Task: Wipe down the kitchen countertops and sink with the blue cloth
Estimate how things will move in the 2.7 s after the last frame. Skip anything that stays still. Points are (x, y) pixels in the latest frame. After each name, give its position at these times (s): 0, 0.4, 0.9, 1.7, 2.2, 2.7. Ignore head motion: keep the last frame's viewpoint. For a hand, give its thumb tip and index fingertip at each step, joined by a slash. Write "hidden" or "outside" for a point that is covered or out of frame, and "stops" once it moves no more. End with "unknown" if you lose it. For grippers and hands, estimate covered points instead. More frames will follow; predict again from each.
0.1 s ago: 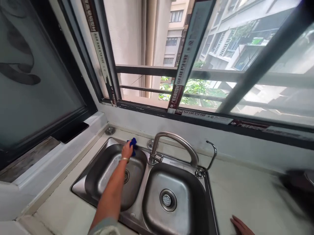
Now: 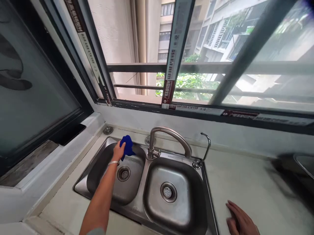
blue cloth: (127, 146) (133, 199) outside (153, 225) (148, 232) outside
left hand: (125, 142)/(123, 141) (134, 190)/(134, 184) (138, 234)/(135, 220) (150, 213)/(150, 203) (150, 228)/(153, 211) outside/(176, 224)
right hand: (228, 218)/(226, 206) (232, 218)/(227, 204) (234, 218)/(228, 203) (228, 218)/(223, 203) outside/(176, 217) (179, 233)/(177, 224)

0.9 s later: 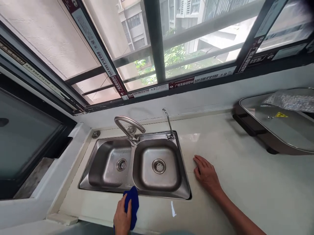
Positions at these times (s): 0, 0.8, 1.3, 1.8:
blue cloth: (132, 204) (135, 191) (132, 196) (147, 203)
left hand: (128, 201)/(127, 194) (131, 184)/(134, 178) (131, 193)/(136, 182) (143, 206)/(150, 185)
right hand: (197, 167)/(193, 158) (196, 169)/(192, 159) (152, 192)/(154, 181) (150, 189)/(154, 185)

